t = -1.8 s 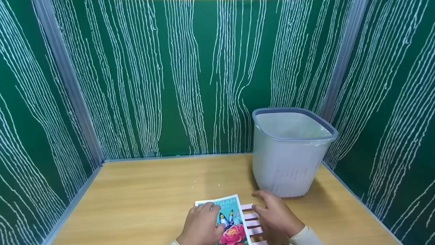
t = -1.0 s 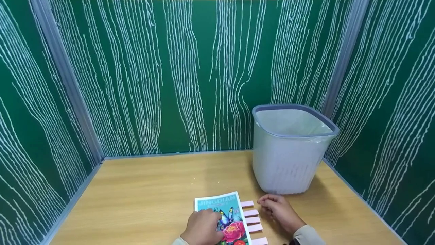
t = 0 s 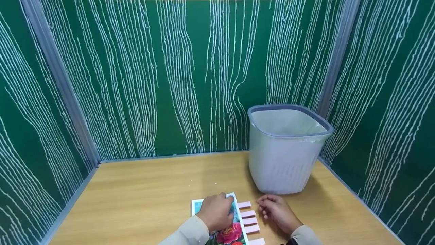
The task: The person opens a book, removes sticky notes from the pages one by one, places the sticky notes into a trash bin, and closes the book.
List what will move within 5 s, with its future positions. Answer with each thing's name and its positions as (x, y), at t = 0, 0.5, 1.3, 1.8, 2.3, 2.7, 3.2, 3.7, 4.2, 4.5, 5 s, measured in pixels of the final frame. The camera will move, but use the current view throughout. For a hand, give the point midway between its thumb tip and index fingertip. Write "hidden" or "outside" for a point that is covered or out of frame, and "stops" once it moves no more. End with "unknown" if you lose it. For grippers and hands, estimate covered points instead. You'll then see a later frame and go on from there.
book with floral cover: (219, 223) (219, 223) (218, 223) (218, 223) (218, 223) (217, 223) (215, 224) (209, 225) (204, 224) stops
left hand: (242, 208) (245, 211) (245, 214) (244, 210) (244, 208) (244, 202) (231, 195) (198, 193) (188, 202) stops

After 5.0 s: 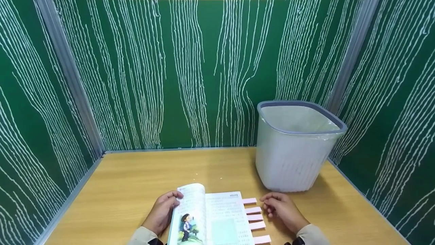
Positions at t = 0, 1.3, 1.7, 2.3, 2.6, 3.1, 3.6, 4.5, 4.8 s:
right hand: (271, 200) (257, 200) (235, 219) (232, 233) (233, 233) (229, 236) (232, 235) (234, 233) (234, 232)

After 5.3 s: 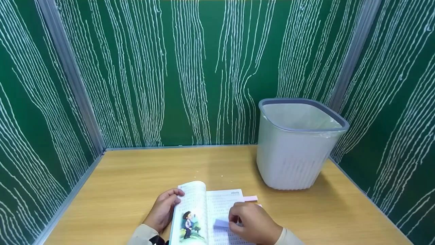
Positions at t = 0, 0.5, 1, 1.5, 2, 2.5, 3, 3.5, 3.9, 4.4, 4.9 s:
blue square sticky note: (225, 224) (224, 219) (224, 216) (225, 213) (225, 210) (226, 208) (227, 205) (227, 204) (229, 200) (234, 187) (238, 174)
right hand: (239, 222) (241, 217) (243, 214) (243, 213) (245, 211) (246, 209) (247, 207) (248, 205) (251, 199) (255, 187) (260, 175)

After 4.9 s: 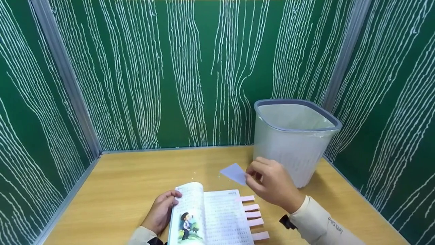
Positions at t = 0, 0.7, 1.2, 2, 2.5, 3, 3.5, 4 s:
blue square sticky note: (235, 174) (242, 156) (247, 143) (257, 129) (256, 123) (261, 117) (270, 113) (272, 112)
right hand: (256, 175) (264, 157) (270, 145) (276, 134) (277, 127) (282, 120) (289, 116) (292, 113)

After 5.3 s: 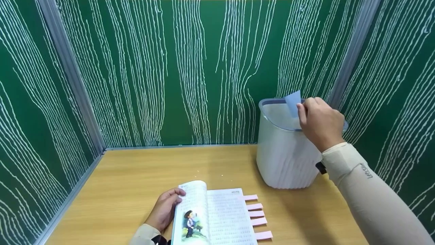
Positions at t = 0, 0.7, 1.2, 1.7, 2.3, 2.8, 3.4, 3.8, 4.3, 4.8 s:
right hand: (309, 107) (310, 109) (311, 109) (307, 114) (294, 128) (285, 145) (278, 163) (274, 171) (272, 182) (269, 188)

